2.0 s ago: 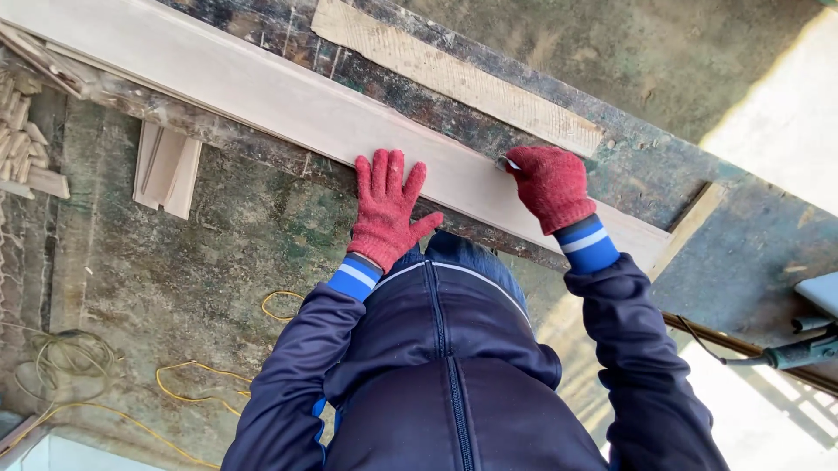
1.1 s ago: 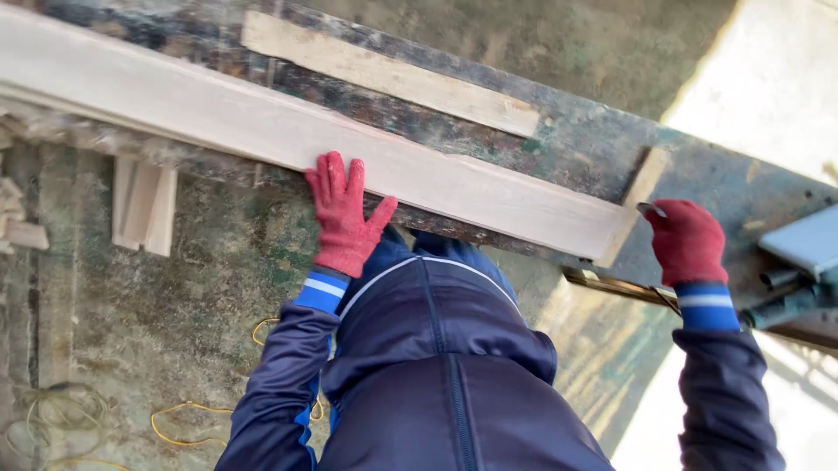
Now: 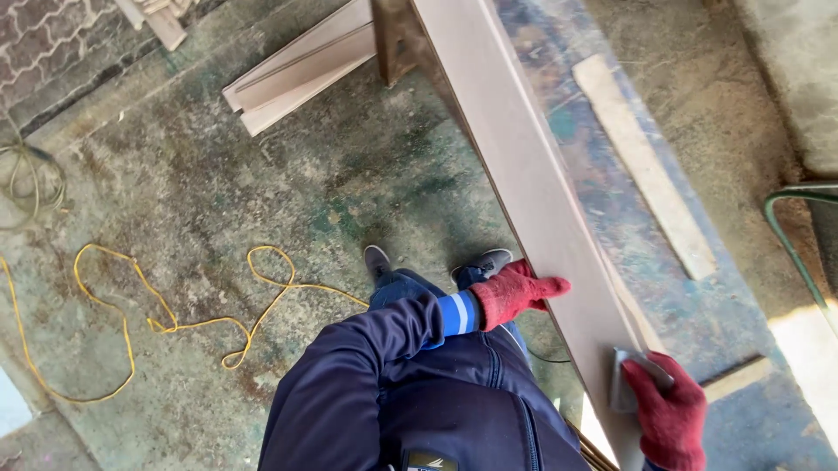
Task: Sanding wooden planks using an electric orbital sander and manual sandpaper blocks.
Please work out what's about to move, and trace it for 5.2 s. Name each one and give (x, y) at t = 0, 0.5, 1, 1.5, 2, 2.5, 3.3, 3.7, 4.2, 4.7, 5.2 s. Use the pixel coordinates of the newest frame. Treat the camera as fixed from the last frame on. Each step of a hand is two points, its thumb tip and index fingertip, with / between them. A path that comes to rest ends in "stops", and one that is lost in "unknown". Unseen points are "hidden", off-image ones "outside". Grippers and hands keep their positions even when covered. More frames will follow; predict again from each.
long pale wooden plank: (530, 183) (341, 189) (84, 155) (13, 197) outside (82, 202) (170, 107) (273, 61) (327, 92) (333, 102) (346, 95)
folded light-blue sandpaper: (634, 378) (584, 322) (369, 172) (291, 198) (257, 210) (218, 223) (280, 165) (329, 101) (331, 129) (333, 154) (335, 176)
left hand: (559, 289)/(559, 282) (169, 161)/(207, 153) outside (6, 234)/(11, 248) outside (72, 255)/(82, 269) (47, 193)/(69, 201) (189, 126)/(195, 132) (270, 134)/(264, 137) (272, 154)/(261, 151) (267, 153)/(260, 150)
right hand: (628, 373)/(638, 358) (545, 308)/(547, 287) (314, 154)/(312, 146) (245, 175)/(247, 174) (243, 139)/(246, 138) (135, 182)/(144, 179) (234, 122)/(248, 124) (293, 67)/(304, 69) (322, 142)/(323, 142) (324, 148)/(329, 147) (317, 155)/(325, 157)

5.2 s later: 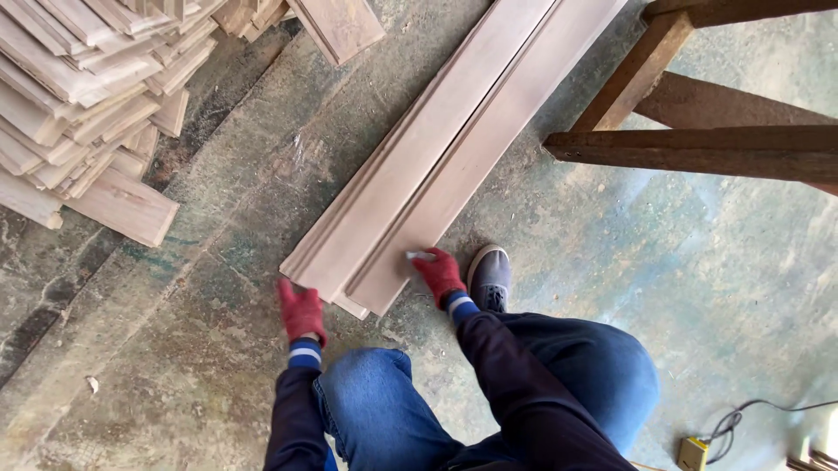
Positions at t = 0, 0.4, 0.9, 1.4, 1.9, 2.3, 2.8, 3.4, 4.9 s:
folded light-blue sandpaper: (419, 256) (434, 278) outside outside outside outside outside stops
left hand: (314, 289)/(285, 280) (303, 306)/(281, 300) (334, 376)/(304, 345) (695, 345)/(673, 311) outside outside outside outside outside
right hand: (410, 263)/(419, 255) (424, 275)/(431, 267) (597, 445)/(590, 437) outside outside outside outside outside unknown

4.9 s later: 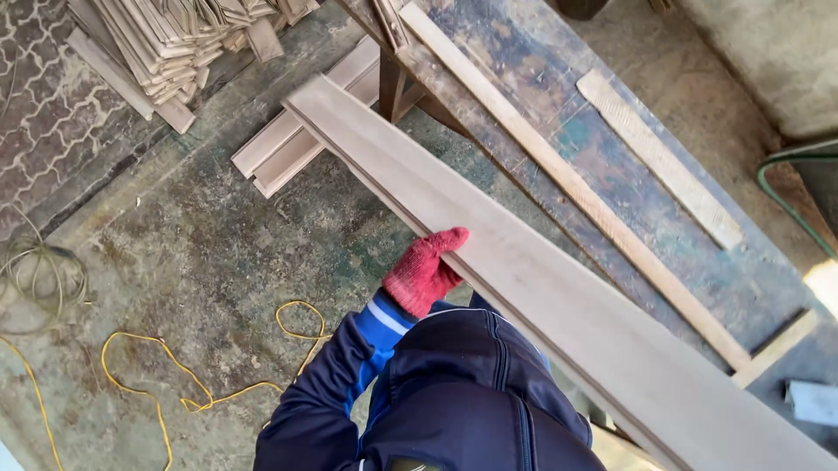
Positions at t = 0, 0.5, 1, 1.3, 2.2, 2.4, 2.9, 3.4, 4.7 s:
long pale wooden plank: (524, 281) (573, 187) (584, 196) (547, 168) (548, 158) (545, 165) (552, 167) (606, 128) (606, 128)
left hand: (458, 235)/(455, 227) (524, 159)/(528, 158) (532, 166)/(528, 179) (516, 166)/(511, 166) (537, 168)/(526, 115) (524, 175)/(517, 118) (547, 181)/(545, 123) (667, 174)/(631, 146) (740, 372)/(751, 381)

